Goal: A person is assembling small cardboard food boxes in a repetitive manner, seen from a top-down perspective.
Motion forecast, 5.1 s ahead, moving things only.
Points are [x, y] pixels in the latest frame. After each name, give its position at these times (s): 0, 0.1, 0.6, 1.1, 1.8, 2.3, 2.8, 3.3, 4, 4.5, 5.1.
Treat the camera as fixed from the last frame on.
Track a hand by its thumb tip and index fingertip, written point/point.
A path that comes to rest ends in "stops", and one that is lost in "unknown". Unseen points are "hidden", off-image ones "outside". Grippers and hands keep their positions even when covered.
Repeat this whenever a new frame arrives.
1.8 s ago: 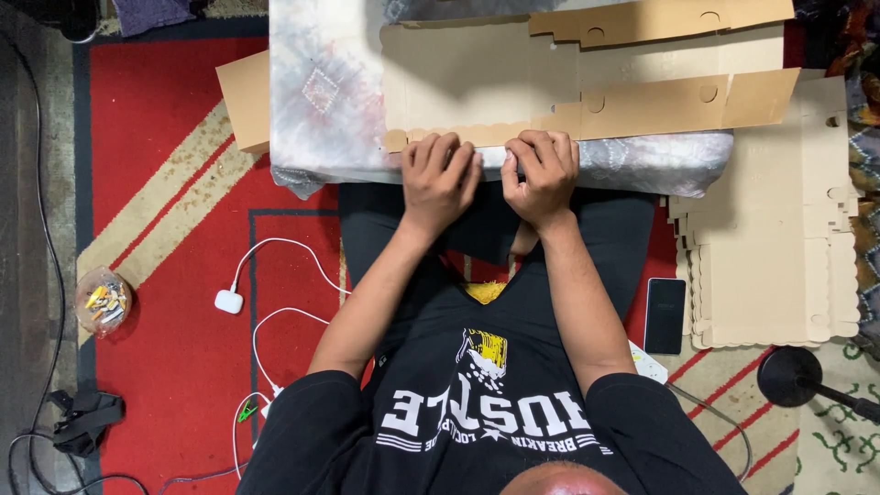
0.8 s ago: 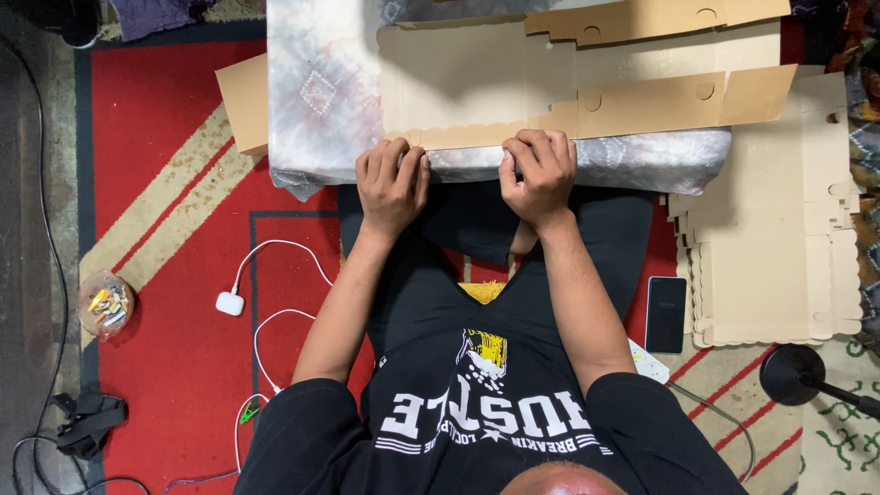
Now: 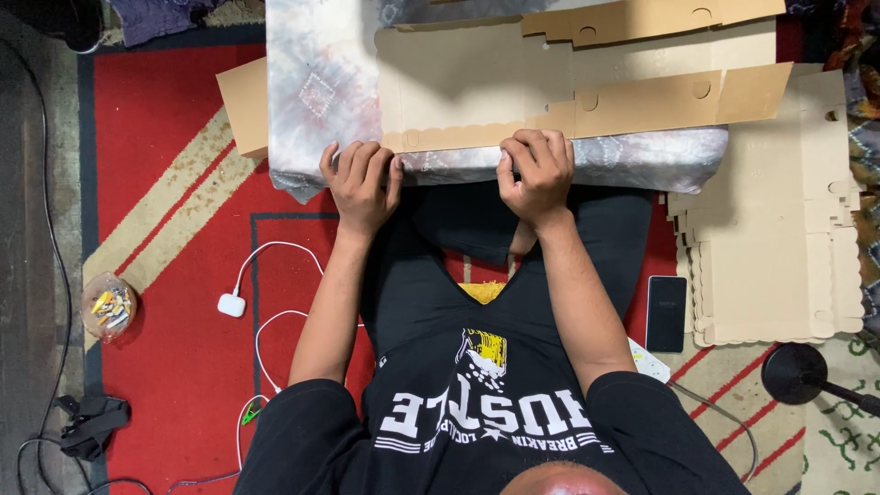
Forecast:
left hand: [398, 157]/[390, 154] [397, 156]/[389, 155] [420, 154]/[417, 151] [416, 157]/[413, 154] [394, 153]/[392, 160] [394, 152]/[390, 163] [397, 153]/[392, 162] [411, 175]/[394, 155] stops

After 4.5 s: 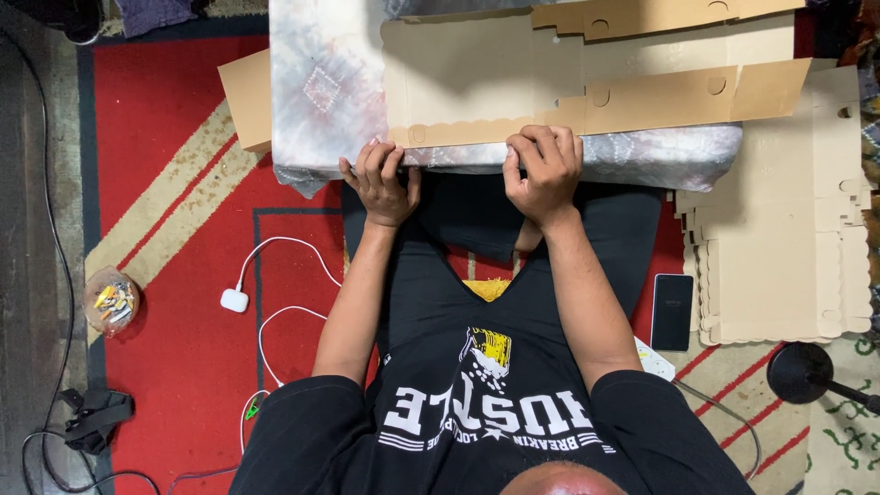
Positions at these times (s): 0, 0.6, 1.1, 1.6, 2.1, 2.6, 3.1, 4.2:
right hand: [512, 146]/[510, 148] [519, 146]/[517, 147] [550, 139]/[548, 140] [559, 137]/[556, 138] stops

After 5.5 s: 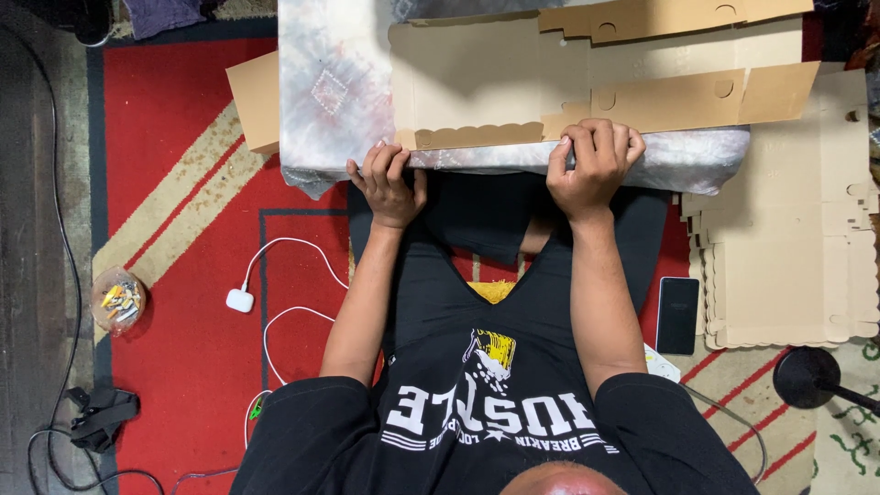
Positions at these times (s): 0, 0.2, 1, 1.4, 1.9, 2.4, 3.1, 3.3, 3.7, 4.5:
right hand: [568, 137]/[565, 142] [567, 138]/[566, 142] [567, 137]/[567, 141] [567, 137]/[567, 141] [568, 137]/[566, 141] [568, 136]/[567, 142] [556, 145]/[555, 144] [556, 145]/[554, 145] [549, 148]/[547, 149] [540, 149]/[543, 149]

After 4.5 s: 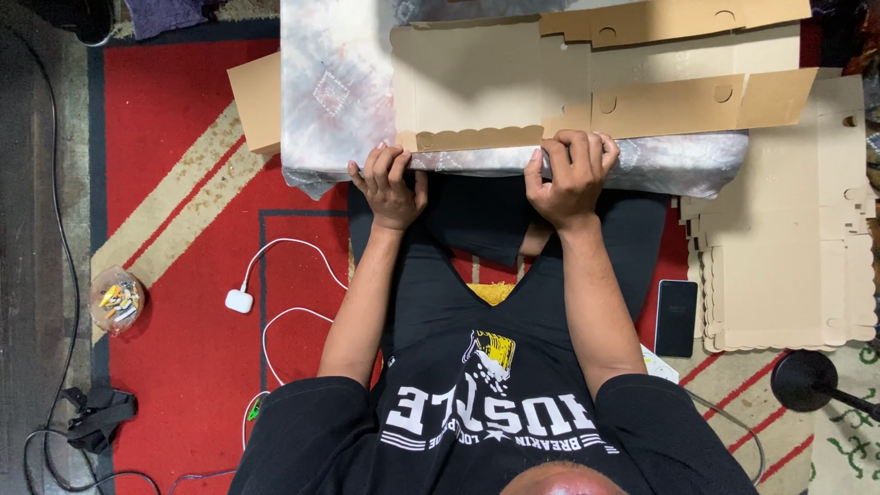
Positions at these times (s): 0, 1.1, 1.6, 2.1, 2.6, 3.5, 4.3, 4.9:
right hand: [540, 151]/[543, 151] [524, 156]/[523, 154] [523, 160]/[519, 153] [519, 157]/[514, 152] stops

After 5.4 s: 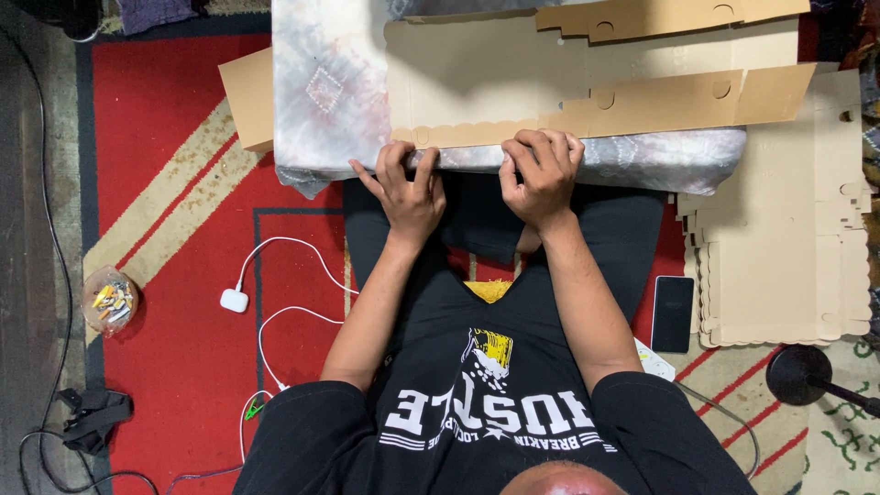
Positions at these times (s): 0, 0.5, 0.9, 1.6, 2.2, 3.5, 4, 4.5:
left hand: [426, 166]/[434, 153] [447, 169]/[468, 147] [478, 172]/[494, 147] [491, 167]/[490, 145] [444, 160]/[442, 147] [409, 154]/[401, 154] stops

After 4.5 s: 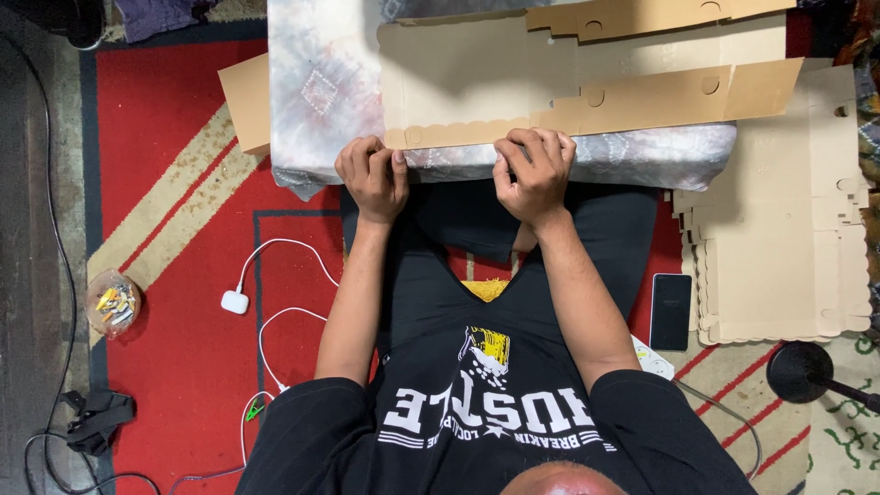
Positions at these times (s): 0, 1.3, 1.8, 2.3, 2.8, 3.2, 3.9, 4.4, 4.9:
flat brown cardboard box blank: [582, 65] [575, 60] [569, 62] [569, 64] [572, 70] [570, 72] [564, 63] stops
left hand: [398, 153]/[392, 158] [412, 170]/[391, 152] [412, 172]/[390, 154] [414, 172]/[394, 154] [417, 165]/[396, 150] [410, 162]/[394, 148] [405, 165]/[390, 149] [410, 159]/[406, 140] [407, 160]/[403, 139]
right hand: [504, 152]/[496, 151] [494, 149]/[493, 147] [454, 153]/[451, 150] [475, 154]/[469, 152] [508, 146]/[504, 145] [512, 154]/[505, 147] [511, 153]/[503, 142] [544, 140]/[542, 134] [560, 134]/[560, 130]

